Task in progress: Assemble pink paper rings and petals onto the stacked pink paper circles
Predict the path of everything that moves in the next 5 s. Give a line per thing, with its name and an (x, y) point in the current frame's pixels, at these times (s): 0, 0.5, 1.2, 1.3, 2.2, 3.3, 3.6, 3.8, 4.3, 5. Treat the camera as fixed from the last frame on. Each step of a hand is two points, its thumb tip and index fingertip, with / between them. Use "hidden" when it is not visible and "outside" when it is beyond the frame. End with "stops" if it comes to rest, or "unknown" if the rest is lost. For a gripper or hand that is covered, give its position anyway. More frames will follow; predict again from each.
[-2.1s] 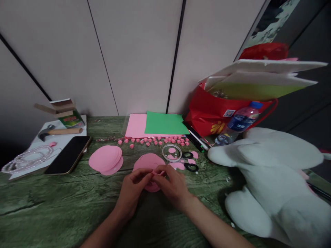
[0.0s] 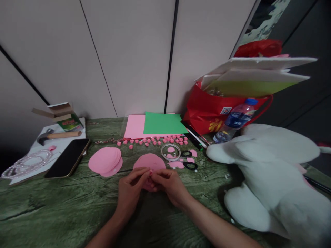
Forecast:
thin white tape roll: (171, 152) (171, 152) (171, 152) (171, 152) (171, 152) (171, 152) (171, 152) (170, 152) (150, 169) (138, 165)
left hand: (149, 174)/(151, 171) (151, 174)/(152, 172) (152, 179)/(153, 167) (152, 178)/(152, 167) (150, 178)/(151, 168) (152, 178)/(155, 172) (150, 176)/(154, 170) (147, 172)/(149, 165) (138, 171)/(143, 162) (133, 166)/(134, 159)
right hand: (151, 176)/(149, 177) (151, 175)/(150, 176) (153, 176)/(156, 181) (152, 176)/(156, 181) (153, 179)/(152, 184) (154, 178)/(154, 182) (153, 175)/(152, 176) (170, 162)/(164, 158) (160, 169)/(154, 165) (186, 160)/(178, 155)

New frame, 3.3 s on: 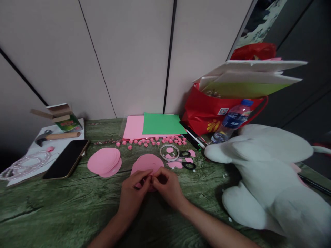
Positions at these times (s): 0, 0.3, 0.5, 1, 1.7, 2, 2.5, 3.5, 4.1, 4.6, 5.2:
thin white tape roll: (170, 153) (170, 153) (169, 152) (149, 170) (137, 166) (136, 167) (136, 165) (145, 169) (143, 168) (145, 176) (145, 176)
black-handled scissors: (183, 160) (183, 160) (183, 160) (183, 160) (180, 160) (178, 161) (163, 173) (160, 177) (176, 166) (181, 167) (181, 167)
left hand: (151, 178)/(154, 172) (149, 176)/(153, 170) (146, 172)/(148, 166) (137, 171)/(142, 162) (132, 166)/(133, 159) (132, 166)/(132, 159) (131, 165)/(131, 158) (140, 171)/(142, 164) (138, 171)/(140, 162) (142, 173)/(146, 166) (145, 173)/(148, 167)
right hand: (153, 178)/(153, 182) (152, 175)/(151, 176) (168, 162)/(163, 158) (159, 169)/(153, 165) (184, 160)/(177, 155) (185, 159)/(177, 157) (165, 170)/(156, 158) (158, 186)/(156, 171) (172, 171)/(171, 160) (191, 176)/(181, 159) (178, 159)/(178, 160)

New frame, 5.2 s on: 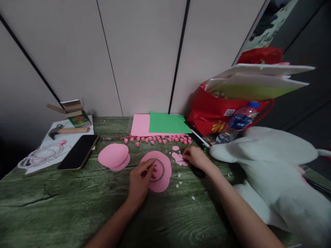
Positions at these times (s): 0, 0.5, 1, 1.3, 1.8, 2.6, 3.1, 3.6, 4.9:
small pink paper flower: (155, 167) (155, 168) (155, 168) (158, 167) (161, 170) (161, 170) (162, 171) (160, 167) (159, 167)
left hand: (155, 166)/(158, 161) (155, 166)/(157, 163) (155, 166)/(157, 163) (157, 168)/(160, 164) (163, 171)/(164, 167) (163, 172)/(164, 168) (164, 173)/(165, 169) (162, 169)/(161, 164) (159, 168)/(159, 165)
right hand: (184, 156)/(183, 157) (182, 157)/(182, 160) (180, 153)/(183, 160) (169, 164)/(171, 169) (164, 171)/(164, 175) (163, 172)/(164, 174) (164, 173)/(165, 176) (162, 169)/(167, 167) (161, 167)/(160, 168)

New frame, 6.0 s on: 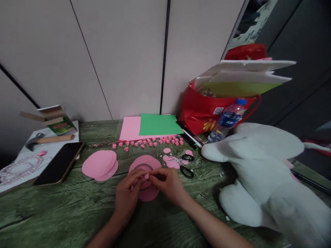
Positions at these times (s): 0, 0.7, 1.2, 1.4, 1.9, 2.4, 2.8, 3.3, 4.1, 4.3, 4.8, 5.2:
small pink paper flower: (147, 176) (148, 177) (147, 176) (147, 177) (146, 176) (147, 175) (142, 171) (145, 174) (149, 175) (149, 175) (150, 177) (147, 181)
left hand: (145, 178)/(149, 174) (146, 178)/(149, 174) (146, 177)/(149, 174) (147, 177)/(149, 174) (146, 177)/(149, 174) (146, 177)/(148, 173) (143, 172)/(143, 167) (145, 175)/(147, 168) (148, 176)/(150, 173) (148, 177)/(151, 173) (150, 179)/(152, 175) (150, 185)/(152, 183)
right hand: (149, 178)/(144, 177) (151, 180)/(145, 179) (150, 180)/(144, 180) (149, 178)/(145, 180) (146, 177)/(145, 180) (148, 175)/(149, 178) (174, 151)/(176, 150) (151, 178)/(146, 176) (153, 178)/(151, 179) (153, 178)/(150, 180) (152, 178)/(151, 178) (150, 184)/(149, 180)

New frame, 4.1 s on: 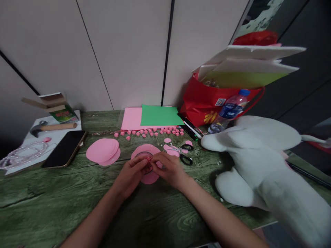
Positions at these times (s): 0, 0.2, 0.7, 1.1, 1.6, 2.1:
left hand: (148, 161)/(151, 158) (149, 161)/(151, 158) (150, 163)/(153, 161) (150, 169)/(152, 167) (148, 163)/(151, 160) (142, 155)/(146, 158)
right hand: (154, 163)/(151, 164) (153, 163)/(151, 165) (153, 163)/(152, 163) (150, 168)/(150, 165) (151, 165)/(146, 159) (151, 157)/(148, 155)

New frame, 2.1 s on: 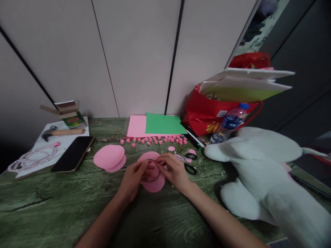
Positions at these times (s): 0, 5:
thin white tape roll: (149, 171) (91, 198)
large white plush toy: (265, 178) outside
left hand: (150, 161)/(153, 164) outside
right hand: (158, 164)/(156, 162) outside

